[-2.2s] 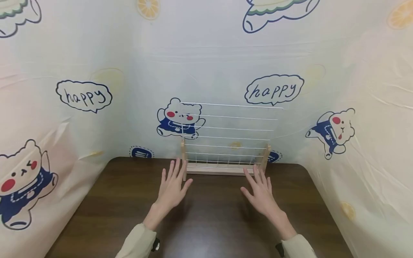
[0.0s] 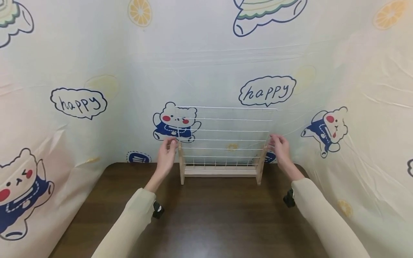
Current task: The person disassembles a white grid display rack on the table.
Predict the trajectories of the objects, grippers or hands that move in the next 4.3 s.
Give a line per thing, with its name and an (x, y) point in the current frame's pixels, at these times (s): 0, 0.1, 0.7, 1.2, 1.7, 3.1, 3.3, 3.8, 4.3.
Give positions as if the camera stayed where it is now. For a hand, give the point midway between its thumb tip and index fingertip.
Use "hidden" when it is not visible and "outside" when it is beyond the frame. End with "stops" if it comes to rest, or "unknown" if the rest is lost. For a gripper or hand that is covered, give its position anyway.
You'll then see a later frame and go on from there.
left hand: (169, 140) (168, 138) (168, 130) (172, 128) stops

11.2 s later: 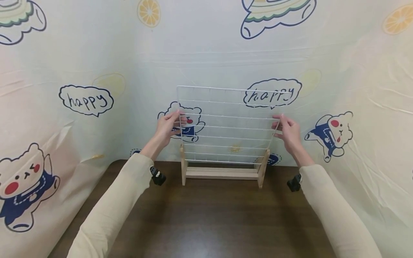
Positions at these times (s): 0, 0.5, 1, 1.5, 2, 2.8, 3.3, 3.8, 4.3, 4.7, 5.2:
white wire grid panel: (229, 128) (229, 125) (229, 122) (230, 117) (230, 114) (228, 108) (228, 109) (228, 116) (228, 124) (226, 132) (227, 145)
left hand: (175, 112) (174, 109) (174, 106) (174, 98) (172, 95) (167, 89) (165, 89) (167, 97) (170, 106) (169, 114) (170, 124)
right hand: (272, 116) (273, 112) (275, 108) (279, 101) (280, 97) (280, 89) (280, 91) (276, 99) (275, 108) (272, 115) (272, 126)

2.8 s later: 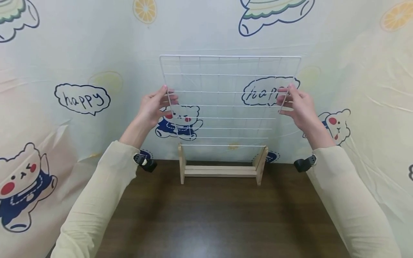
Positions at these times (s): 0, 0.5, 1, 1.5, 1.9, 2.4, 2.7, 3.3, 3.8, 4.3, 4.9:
white wire grid panel: (226, 106) (226, 108) (226, 114) (226, 123) (225, 131) (225, 143) (224, 154) (222, 160) (223, 167) (222, 174) (222, 185)
left hand: (164, 88) (163, 87) (165, 95) (167, 104) (167, 113) (168, 122) (168, 129) (169, 137) (169, 145) (169, 152) (170, 162)
right hand: (279, 87) (279, 89) (274, 97) (273, 107) (271, 113) (270, 124) (267, 134) (265, 142) (267, 148) (264, 155) (263, 167)

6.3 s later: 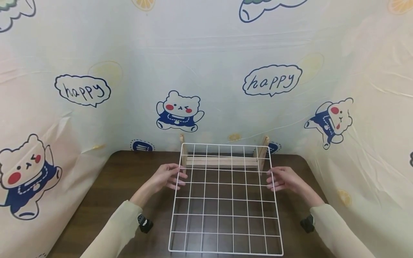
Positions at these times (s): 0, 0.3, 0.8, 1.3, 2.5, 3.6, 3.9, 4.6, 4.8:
white wire grid panel: (226, 191) (224, 194) (222, 199) (222, 202) (223, 208) (222, 213) stops
left hand: (176, 169) (175, 172) (173, 179) (174, 182) (175, 190) (175, 195) stops
right hand: (264, 172) (262, 175) (257, 181) (258, 184) (258, 192) (257, 198) (257, 198) (258, 202) (258, 202)

